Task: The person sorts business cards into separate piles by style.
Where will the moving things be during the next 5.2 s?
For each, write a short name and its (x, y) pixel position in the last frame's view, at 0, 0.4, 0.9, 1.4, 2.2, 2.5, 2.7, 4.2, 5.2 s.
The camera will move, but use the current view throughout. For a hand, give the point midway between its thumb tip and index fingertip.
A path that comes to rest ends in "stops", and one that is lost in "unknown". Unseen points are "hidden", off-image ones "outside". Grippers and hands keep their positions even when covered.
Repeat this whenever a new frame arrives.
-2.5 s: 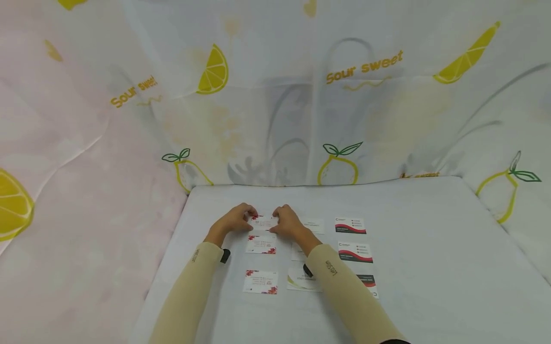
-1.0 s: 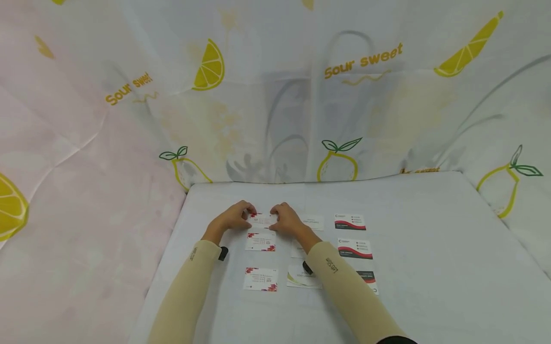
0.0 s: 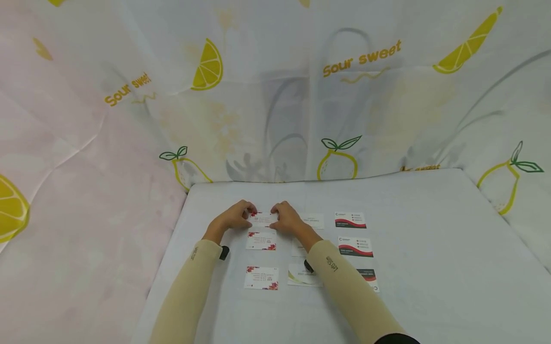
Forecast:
left hand: (248, 219) (249, 220) (249, 220) (249, 220) (246, 218) (245, 218) (243, 221) (251, 237) (250, 239)
right hand: (265, 220) (265, 220) (265, 220) (266, 222) (268, 222) (268, 222) (267, 222) (263, 238) (263, 242)

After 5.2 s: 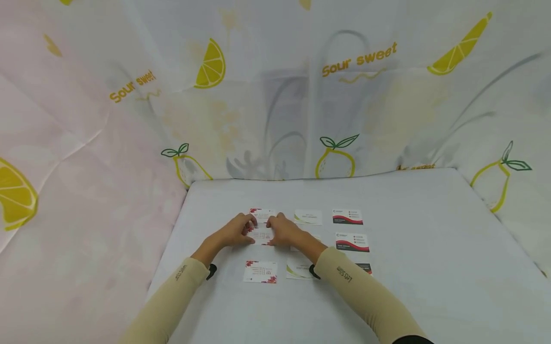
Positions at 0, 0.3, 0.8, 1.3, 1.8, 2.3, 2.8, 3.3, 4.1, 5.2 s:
white business card with red floral corners: (261, 236) (261, 235) (261, 236) (261, 235) (261, 235) (262, 232) (261, 229) (262, 221) (262, 215) (261, 215)
left hand: (250, 235) (250, 235) (250, 235) (250, 236) (249, 237) (249, 236) (249, 231) (250, 222) (251, 216) (251, 216)
right hand: (263, 237) (263, 236) (262, 236) (264, 231) (266, 230) (263, 234) (263, 231) (264, 223) (263, 216) (264, 216)

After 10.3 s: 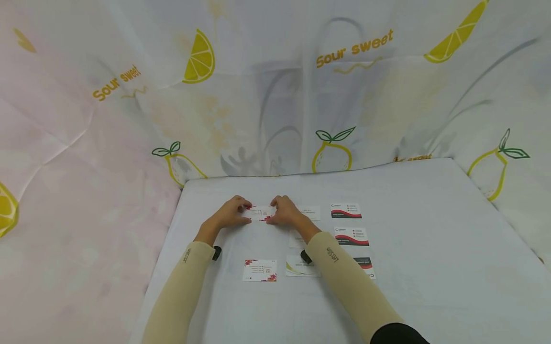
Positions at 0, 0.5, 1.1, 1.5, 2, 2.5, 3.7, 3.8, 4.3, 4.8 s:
left hand: (246, 214) (246, 214) (246, 214) (246, 214) (246, 214) (246, 215) (249, 244) (250, 249) (250, 262) (252, 267)
right hand: (264, 214) (264, 214) (264, 214) (264, 215) (264, 214) (262, 215) (256, 246) (257, 249) (257, 262) (260, 271)

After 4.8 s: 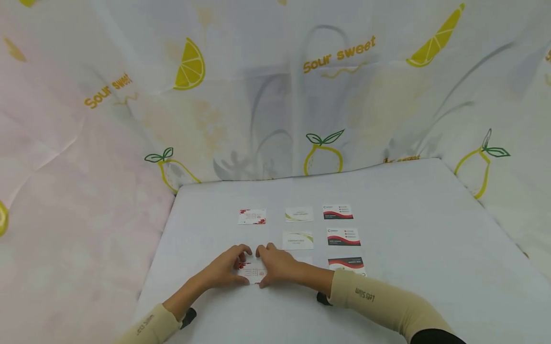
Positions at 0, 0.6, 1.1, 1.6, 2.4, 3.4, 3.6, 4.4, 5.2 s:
white business card with red floral corners: (252, 272) (252, 273) (253, 273) (253, 263) (251, 255) (252, 250) (250, 244) (250, 226) (252, 216)
left hand: (246, 269) (245, 273) (245, 275) (242, 266) (239, 260) (240, 254) (239, 247) (237, 228) (240, 217)
right hand: (253, 273) (255, 277) (255, 266) (254, 255) (253, 256) (253, 251) (253, 244) (252, 227) (254, 217)

